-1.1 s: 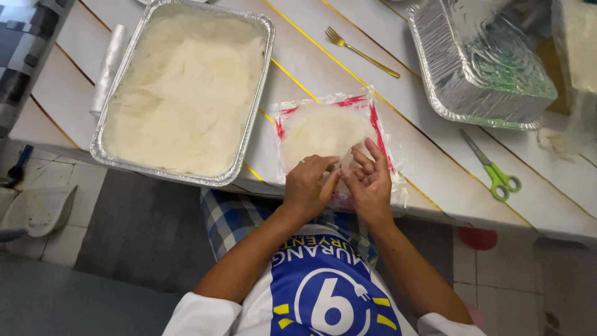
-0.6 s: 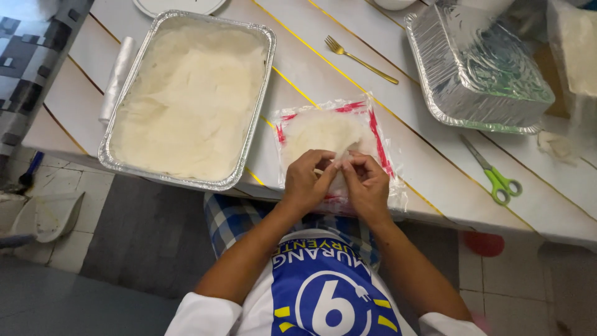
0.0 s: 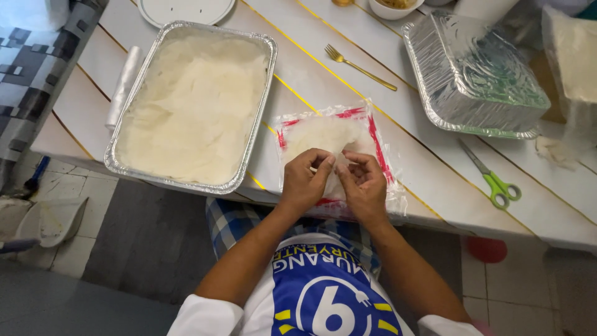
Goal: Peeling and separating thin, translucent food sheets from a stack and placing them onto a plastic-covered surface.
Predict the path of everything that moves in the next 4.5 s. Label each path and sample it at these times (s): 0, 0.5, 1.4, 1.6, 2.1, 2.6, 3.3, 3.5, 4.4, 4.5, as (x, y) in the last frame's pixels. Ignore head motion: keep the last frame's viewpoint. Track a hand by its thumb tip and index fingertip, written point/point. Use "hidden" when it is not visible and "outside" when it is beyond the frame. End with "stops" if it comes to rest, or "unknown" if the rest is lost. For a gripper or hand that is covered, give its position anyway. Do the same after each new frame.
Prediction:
left hand: (332, 156)/(333, 161) (327, 154)/(330, 157) (327, 163)/(327, 147) (330, 162)/(327, 146) (336, 164)/(334, 147) (332, 204)/(327, 205) (330, 191)/(319, 184) (328, 187)/(320, 178) (301, 171)/(303, 177) (305, 173)/(307, 177)
right hand: (340, 166)/(348, 156) (343, 163)/(344, 162) (339, 174)/(341, 172) (345, 173)/(345, 171) (348, 171)/(347, 167) (357, 164)/(365, 159) (343, 183)/(343, 174) (333, 174)/(333, 174) (315, 180)/(319, 176) (309, 181)/(314, 170)

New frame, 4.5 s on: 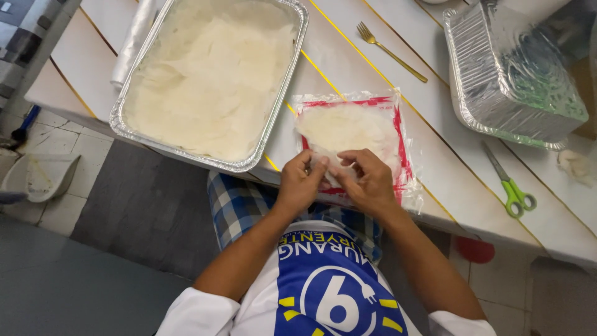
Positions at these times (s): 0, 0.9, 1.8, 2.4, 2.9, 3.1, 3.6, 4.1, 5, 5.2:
left hand: (326, 160)/(327, 164) (332, 162)/(328, 172) (333, 166)/(330, 173) (332, 165)/(329, 172) (333, 170)/(328, 174) (337, 171)/(330, 178) (333, 175)/(329, 178) (333, 163)/(334, 167) (332, 171)/(330, 173) (332, 172)/(330, 174)
right hand: (332, 169)/(338, 158) (339, 170)/(351, 170) (354, 153)/(351, 159) (343, 159)/(345, 162) (349, 157)/(350, 160) (341, 162)/(344, 155) (347, 158)/(349, 161) (341, 157)/(343, 156) (335, 164)/(337, 158) (338, 162)/(340, 160)

